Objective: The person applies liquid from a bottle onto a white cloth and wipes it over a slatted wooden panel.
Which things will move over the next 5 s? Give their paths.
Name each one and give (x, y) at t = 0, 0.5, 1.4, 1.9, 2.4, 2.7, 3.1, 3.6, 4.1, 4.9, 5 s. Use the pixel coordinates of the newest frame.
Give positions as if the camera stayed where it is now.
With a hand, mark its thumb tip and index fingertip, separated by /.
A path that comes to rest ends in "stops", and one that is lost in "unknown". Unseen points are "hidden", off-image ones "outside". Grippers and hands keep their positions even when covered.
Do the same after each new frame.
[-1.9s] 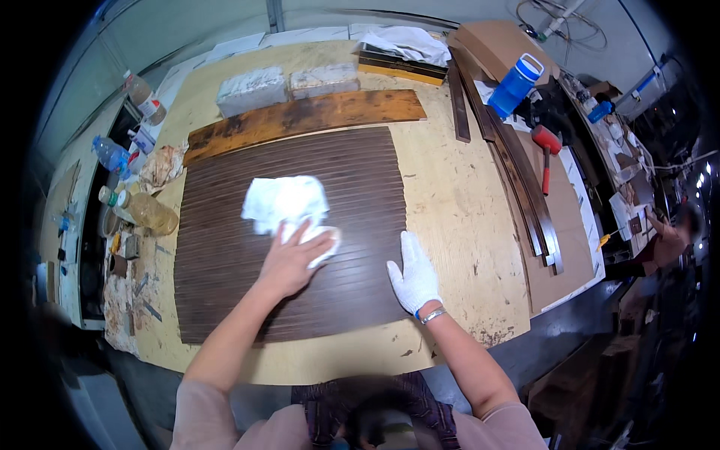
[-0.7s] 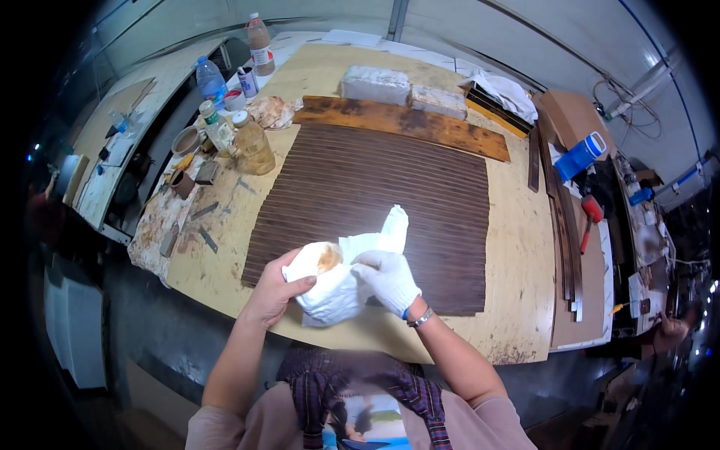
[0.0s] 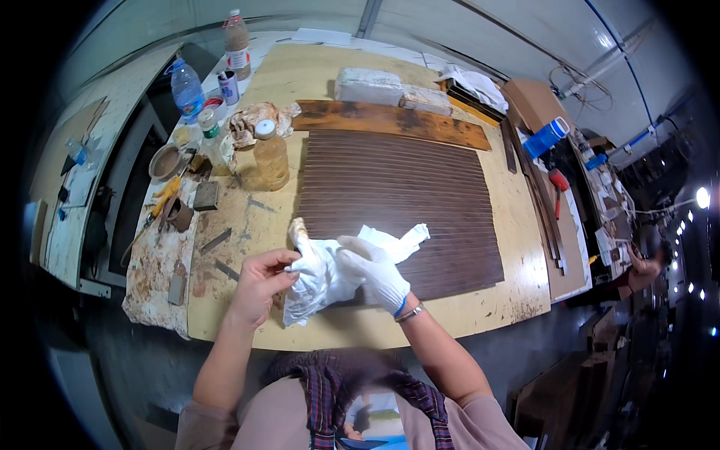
white cloth: (328, 270) (355, 265) (309, 240) (297, 253) (294, 229) (284, 244) (272, 252) (284, 258) (305, 281) (245, 240) (248, 237)
left hand: (298, 279)/(302, 260) (323, 298)/(331, 279) (243, 269)/(268, 256) (250, 260)/(273, 242) (203, 240)/(214, 228) (224, 240)/(234, 218) (232, 270)/(251, 233) (229, 259)/(227, 247) (266, 312)/(292, 260) (214, 228)/(225, 211) (223, 226)/(229, 210)
right hand: (342, 254)/(339, 242) (385, 249)/(369, 248) (383, 192)/(387, 179) (335, 269)/(328, 247) (398, 226)/(393, 217) (342, 291)/(338, 290) (297, 291)/(284, 280) (345, 267)/(344, 260) (330, 237)/(322, 245) (277, 179)/(292, 152) (265, 179)/(280, 144)

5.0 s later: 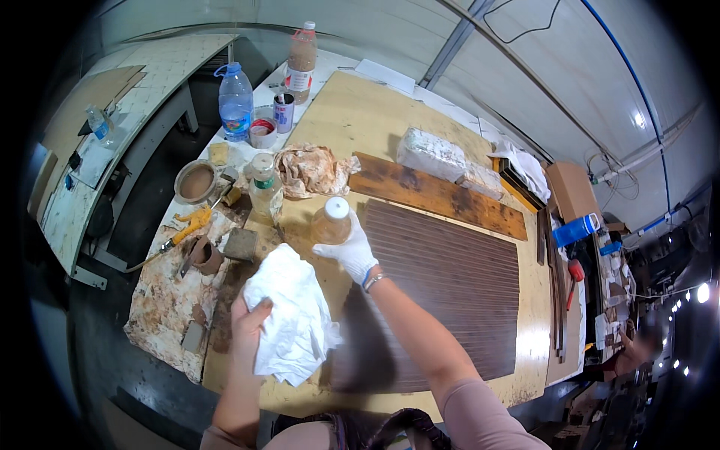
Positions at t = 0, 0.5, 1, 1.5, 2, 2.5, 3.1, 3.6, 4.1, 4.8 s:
white cloth: (292, 315) (288, 312) (292, 314) (288, 315) (329, 344) (398, 353) (384, 309) (394, 298) (408, 299) (473, 294)
white-capped bottle of amber liquid: (332, 225) (315, 244) (349, 245) (317, 228) (325, 242) stops
left hand: (265, 298)/(272, 278) (255, 273)/(269, 263) (265, 280)/(278, 270) (258, 292)/(272, 281) (312, 342)/(322, 332) (440, 366)/(453, 343) (405, 339)/(408, 318) (407, 333)/(411, 311) (433, 325)/(439, 304) (488, 328)/(496, 312)
right hand: (315, 246)/(336, 208) (324, 259)/(318, 225) (347, 252)/(339, 238) (321, 249)/(326, 212) (358, 282)/(369, 239) (471, 388)/(486, 346) (471, 383)/(484, 347) (471, 384)/(484, 348) (486, 379)/(505, 343) (481, 378)/(503, 340)

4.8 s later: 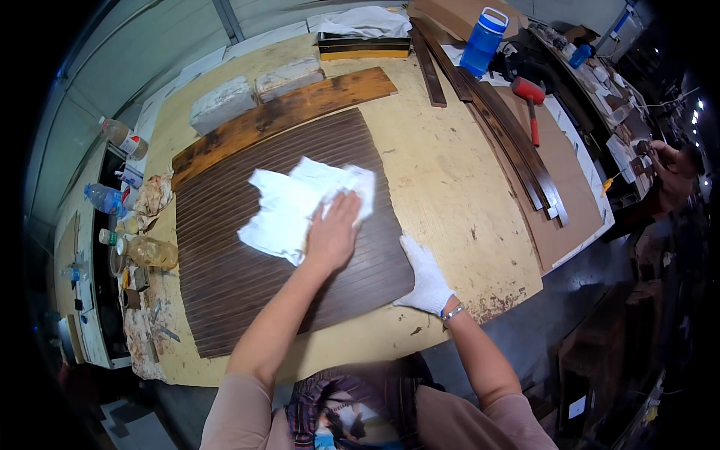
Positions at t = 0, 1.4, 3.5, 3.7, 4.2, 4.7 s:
white cloth: (302, 206) (191, 305) (236, 321) (171, 357) (266, 338) (325, 320)
left hand: (361, 232)/(364, 206) (226, 312)/(217, 296) (275, 343)/(269, 331) (203, 364)/(198, 363) (314, 336)/(310, 314) (358, 325)/(375, 300)

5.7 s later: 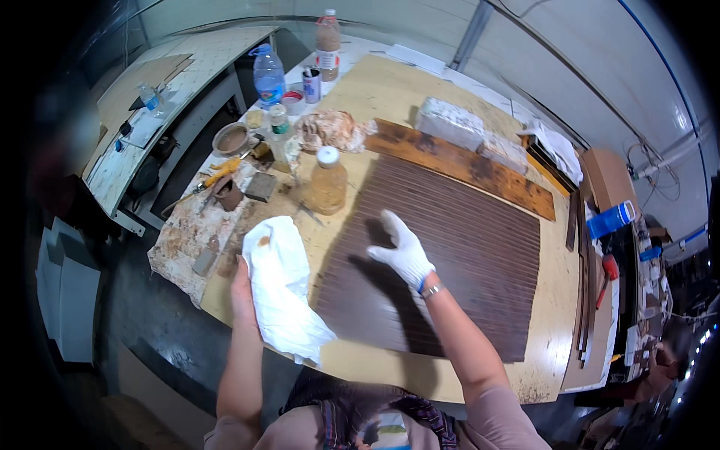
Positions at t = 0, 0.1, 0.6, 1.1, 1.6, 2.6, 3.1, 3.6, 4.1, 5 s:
white cloth: (281, 287) (281, 284) (272, 291) (282, 274) (285, 276) (286, 288) (337, 284) (327, 278) (345, 254) (348, 239)
white-capped bottle of amber liquid: (327, 183) (327, 183) (327, 161) (326, 219) (337, 221) (338, 176) stops
left hand: (249, 259)/(274, 248) (260, 261)/(274, 250) (249, 263)/(262, 256) (267, 237)/(280, 233) (270, 240)/(281, 235) (271, 265)/(284, 256) (344, 268)/(351, 265) (375, 253)/(372, 230) (393, 239)/(383, 217) (382, 257)/(379, 236)
right hand: (370, 253)/(388, 213) (340, 225)/(366, 184) (317, 189)/(328, 156) (339, 225)/(333, 210) (350, 224)/(344, 214) (325, 196)/(343, 163) (459, 254)/(473, 225) (511, 290)/(523, 267) (509, 291)/(522, 269) unknown

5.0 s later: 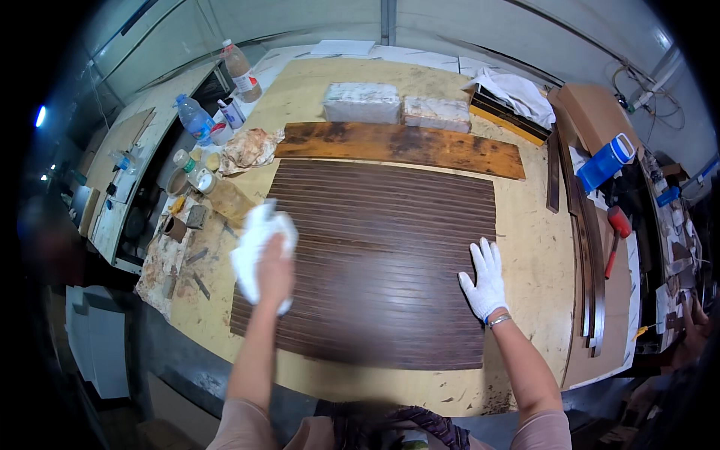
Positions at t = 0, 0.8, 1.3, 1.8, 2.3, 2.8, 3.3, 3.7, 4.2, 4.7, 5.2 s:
white cloth: (260, 250) (227, 254) (204, 265) (231, 246) (242, 266) (219, 290) (225, 297) (256, 302) (293, 305) (256, 306) (234, 299)
left hand: (297, 261)/(293, 240) (274, 252)/(271, 232) (245, 287)/(239, 266) (241, 253)/(250, 252) (240, 279)/(250, 277) (243, 290)/(246, 282) (272, 318)/(266, 295) (305, 322)/(302, 299) (331, 336)/(334, 314) (286, 330)/(286, 309) (274, 325)/(271, 306)

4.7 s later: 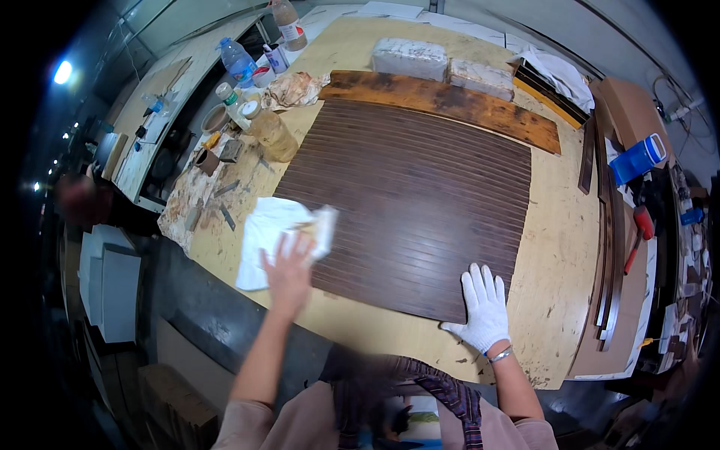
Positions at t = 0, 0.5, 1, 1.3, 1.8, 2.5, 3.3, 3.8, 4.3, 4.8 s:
white cloth: (281, 238) (259, 231) (272, 244) (233, 237) (216, 236) (302, 163) (442, 126) (359, 126) (463, 138) (493, 127)
left hand: (308, 267)/(312, 244) (297, 261)/(297, 241) (315, 274)/(314, 246) (262, 261)/(257, 242) (246, 257)/(239, 247) (336, 154)/(341, 161) (485, 180)/(485, 148) (414, 154)/(404, 124) (479, 189)/(493, 164) (512, 182)/(523, 161)

